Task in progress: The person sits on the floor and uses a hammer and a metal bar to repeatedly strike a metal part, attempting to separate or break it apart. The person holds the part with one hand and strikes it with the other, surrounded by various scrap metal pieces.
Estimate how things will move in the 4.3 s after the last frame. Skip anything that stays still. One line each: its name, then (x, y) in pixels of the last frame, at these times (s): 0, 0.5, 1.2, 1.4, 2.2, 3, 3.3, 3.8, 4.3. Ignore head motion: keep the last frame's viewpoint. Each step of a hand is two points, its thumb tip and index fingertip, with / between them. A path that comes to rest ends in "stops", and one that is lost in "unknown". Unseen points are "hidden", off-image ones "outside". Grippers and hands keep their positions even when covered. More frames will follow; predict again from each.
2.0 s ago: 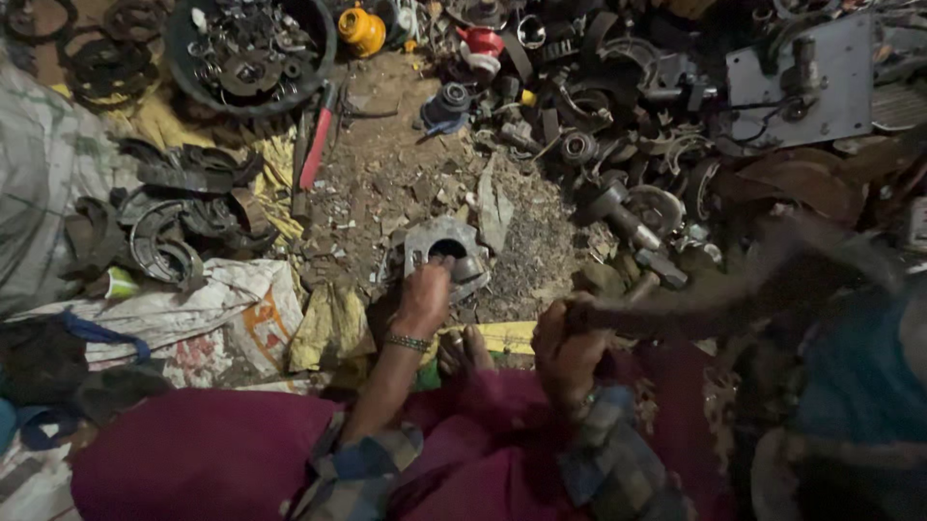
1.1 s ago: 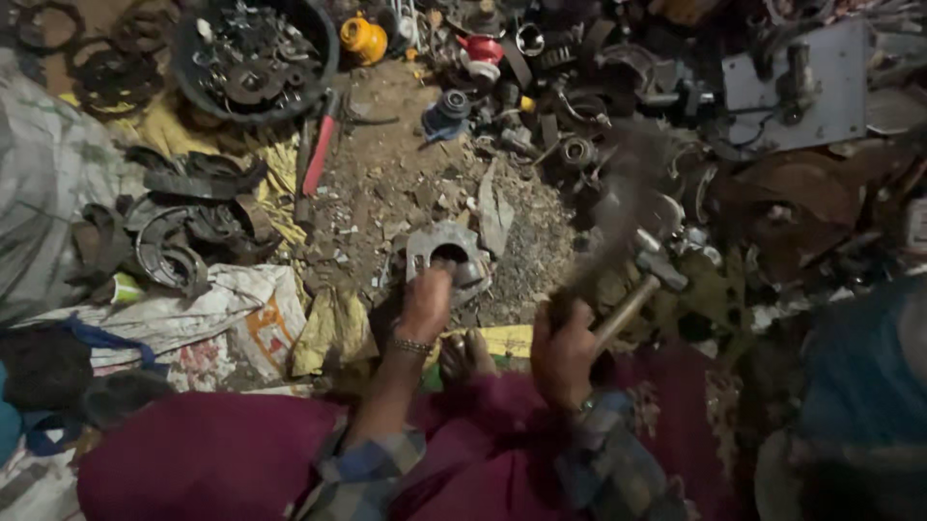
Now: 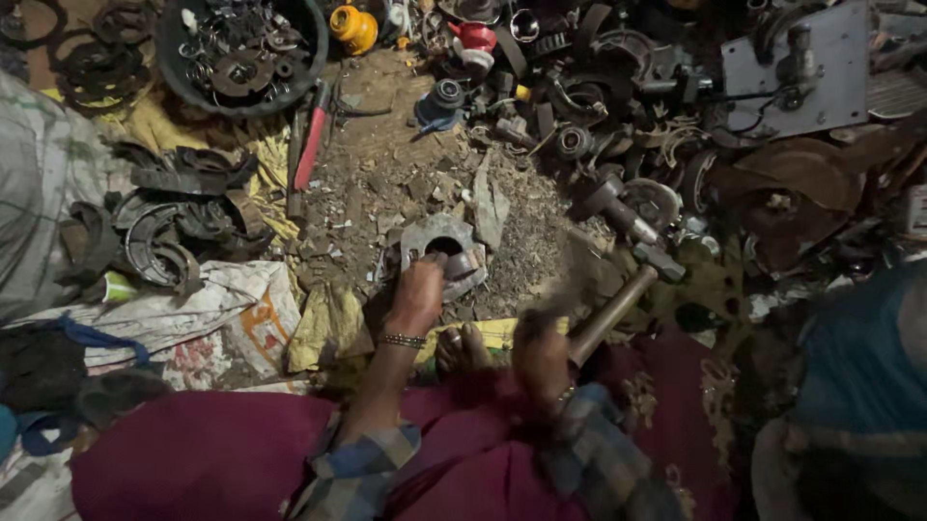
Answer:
curved metal bar blade: (577, 275) (554, 265) (502, 244) (687, 264) (523, 229) (517, 245) (572, 232) (588, 235) (582, 247)
right hand: (527, 325)/(539, 312) (528, 324)/(539, 318) (563, 336)/(576, 320) (635, 337)/(652, 332) (628, 326)/(643, 308) (536, 312)/(551, 298) (567, 310)/(584, 303) (639, 333)/(658, 335) (622, 354)/(643, 348)

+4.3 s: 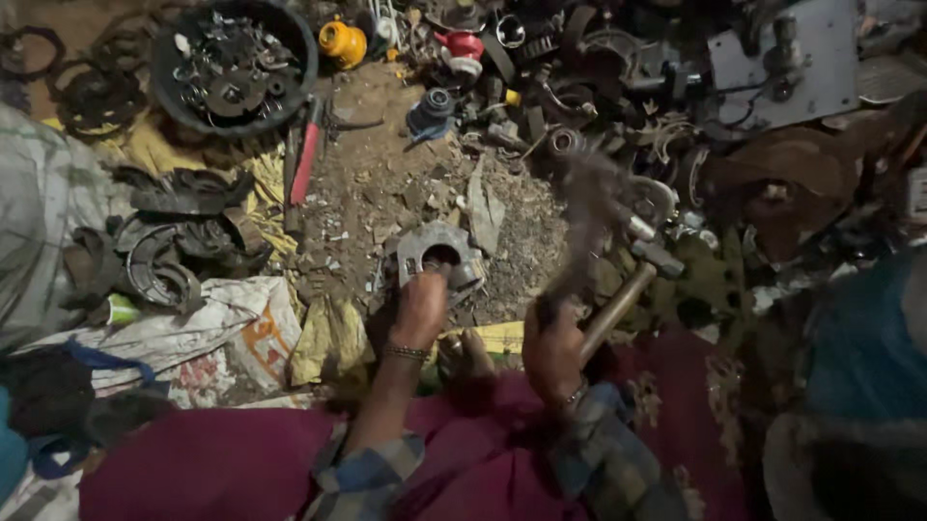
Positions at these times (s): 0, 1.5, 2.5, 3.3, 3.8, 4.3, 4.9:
curved metal bar blade: (582, 239) (517, 256) (511, 259) (514, 250) (521, 256) (514, 276) (514, 276)
wooden-handled hammer: (624, 300) (624, 300) (624, 300) (624, 300) (624, 300) (632, 273) (645, 276)
small curved metal part: (459, 272) (452, 257) (460, 251) (438, 239) (452, 255) stops
left hand: (443, 273)/(444, 271) (452, 275)/(438, 235) (471, 273)/(468, 229) (456, 257)/(437, 233) (438, 287)/(441, 260) (448, 283)/(448, 256) (444, 281)/(455, 256)
right hand: (624, 347)/(645, 340) (503, 307)/(511, 302) (492, 317)/(510, 306) (494, 316)/(511, 303) (505, 311)/(520, 304) (606, 281)/(641, 284) (651, 254)/(617, 258)

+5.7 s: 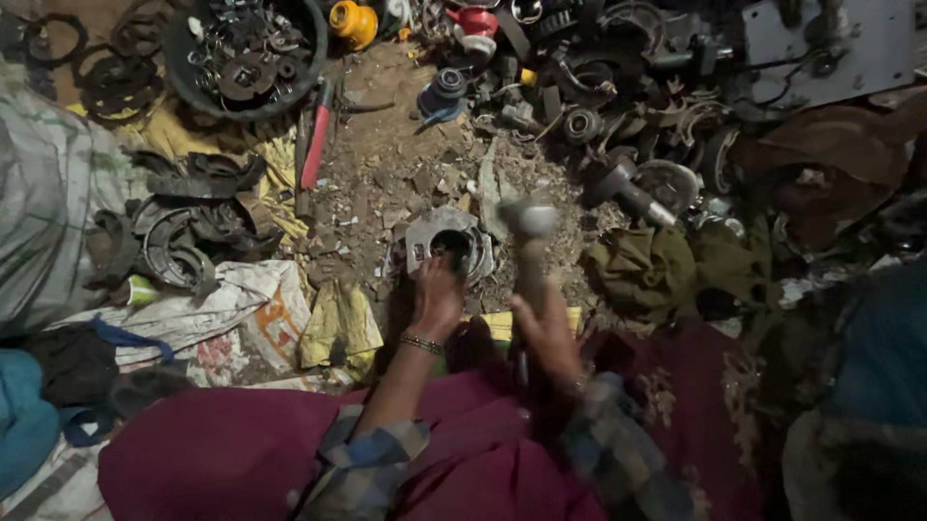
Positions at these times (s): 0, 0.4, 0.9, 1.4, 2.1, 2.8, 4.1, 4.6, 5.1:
wooden-handled hammer: (532, 268) (592, 249) (532, 260) (530, 281) (531, 279) (554, 251) (562, 267) (534, 297) (573, 280)
left hand: (455, 284)/(458, 266) (456, 282)/(459, 258) (451, 284)/(450, 278) (455, 285)/(458, 264) (455, 282)/(457, 281) (454, 278)/(455, 266) (467, 286)/(468, 277) (454, 266)/(446, 247) (467, 270)/(472, 256)
right hand: (518, 305)/(529, 290) (547, 297)/(557, 279) (522, 301)/(533, 294) (515, 318)/(521, 304) (515, 318)/(534, 291) (536, 291)/(550, 268) (541, 300)/(550, 287) (523, 322)/(542, 299) (544, 308)/(553, 286)

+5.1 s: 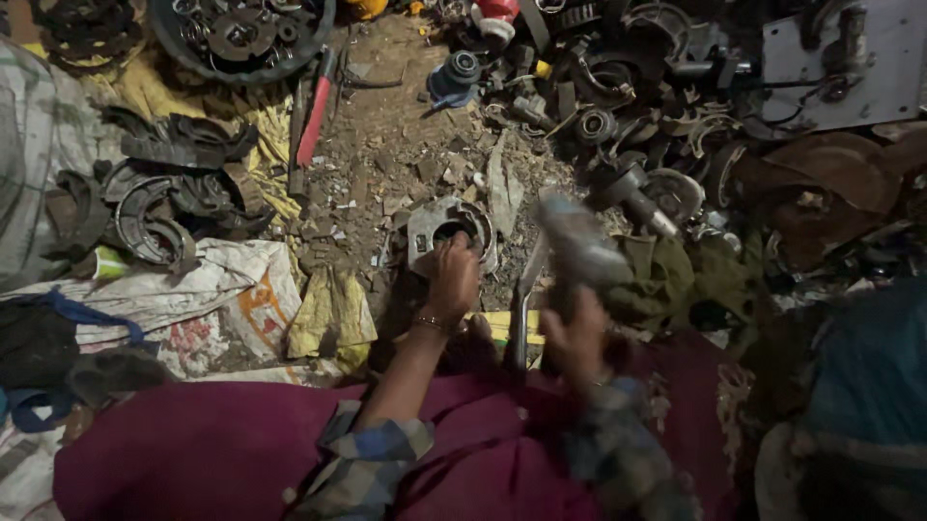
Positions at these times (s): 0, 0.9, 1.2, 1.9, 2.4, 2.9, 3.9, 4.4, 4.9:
wooden-handled hammer: (579, 282) (555, 273) (651, 287) (621, 291) (650, 261) (562, 252) (586, 250) (657, 214) (593, 269)
small curved metal part: (471, 232) (457, 228) (463, 228) (462, 232) (463, 227) (464, 232) (462, 236) (459, 234) (449, 242)
left hand: (466, 264)/(471, 250) (453, 261)/(451, 260) (460, 255)/(465, 246) (461, 262)/(461, 261) (465, 263)/(466, 250) (455, 254)/(455, 258) (445, 270)/(452, 267) (448, 263)/(460, 251) (457, 258)/(451, 249)
right hand: (549, 309)/(560, 287) (539, 301)/(559, 282) (582, 296)/(593, 285) (574, 304)/(571, 287) (586, 288)/(596, 275) (544, 287)/(555, 276) (545, 281)/(557, 253) (619, 246)/(633, 232) (580, 271)/(578, 275)

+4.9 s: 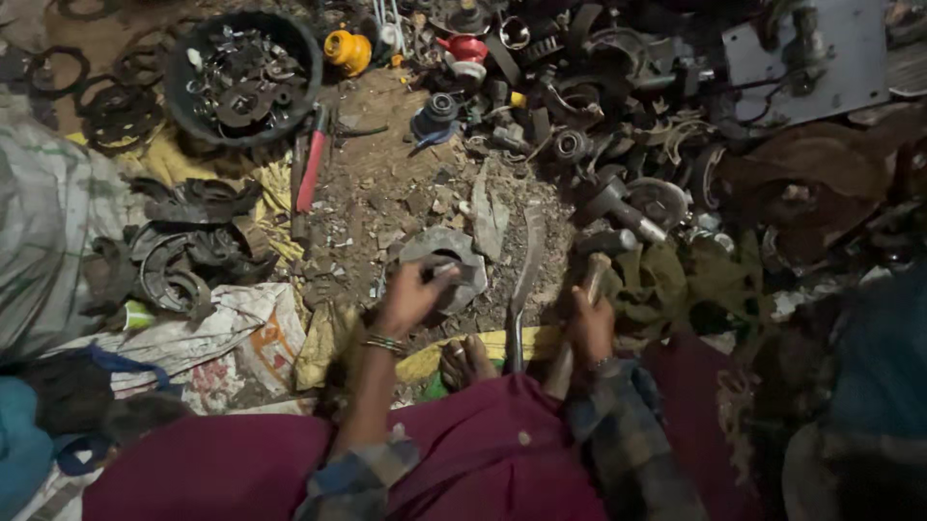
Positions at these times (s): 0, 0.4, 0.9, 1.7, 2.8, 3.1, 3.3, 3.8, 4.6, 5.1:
wooden-handled hammer: (591, 287) (596, 284) (586, 283) (472, 306) (491, 307) (511, 314) (533, 312) (450, 329) (493, 296) (468, 314)
left hand: (450, 285)/(445, 276) (458, 257)/(444, 253) (462, 292)/(451, 270) (456, 302)/(455, 299) (462, 297)/(461, 287) (460, 290)/(461, 284) (461, 299)/(461, 281) (452, 278)/(447, 281) (460, 282)/(457, 282) (460, 277)/(456, 277)
right hand: (577, 290)/(577, 294) (572, 290)/(575, 295) (567, 296)/(567, 296) (504, 304)/(523, 286) (526, 321)/(535, 306) (532, 318)/(541, 311) (552, 307)/(558, 306) (504, 324)/(516, 307) (543, 308)/(556, 289) (517, 311)/(533, 294)

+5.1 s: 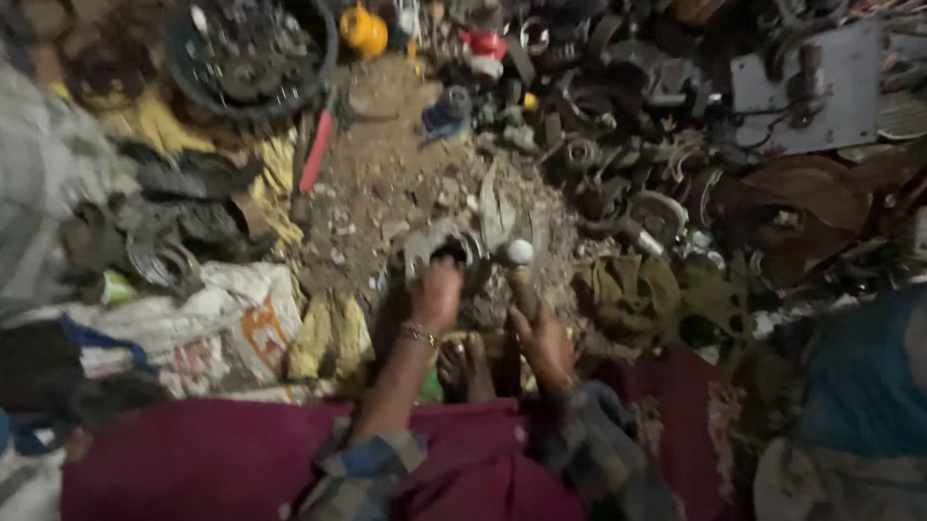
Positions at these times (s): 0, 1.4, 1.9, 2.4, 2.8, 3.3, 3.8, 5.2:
wooden-handled hammer: (521, 289) outside outside outside outside outside outside (664, 405)
small curved metal part: (459, 250) (525, 277) stops
left hand: (455, 272)/(450, 273) (514, 347)/(514, 331) (521, 392)/(519, 390) (493, 375)/(482, 344) (500, 395)/(472, 388) (502, 399)/(486, 391) (501, 402)/(491, 397) (481, 410)/(452, 403)
right hand: (514, 306)/(528, 291) (602, 310)/(613, 301) (542, 355)/(550, 344) (516, 375)/(526, 375) (519, 314)/(496, 327) (524, 310)/(504, 314) (509, 323)/(496, 331) (579, 343)/(581, 341)

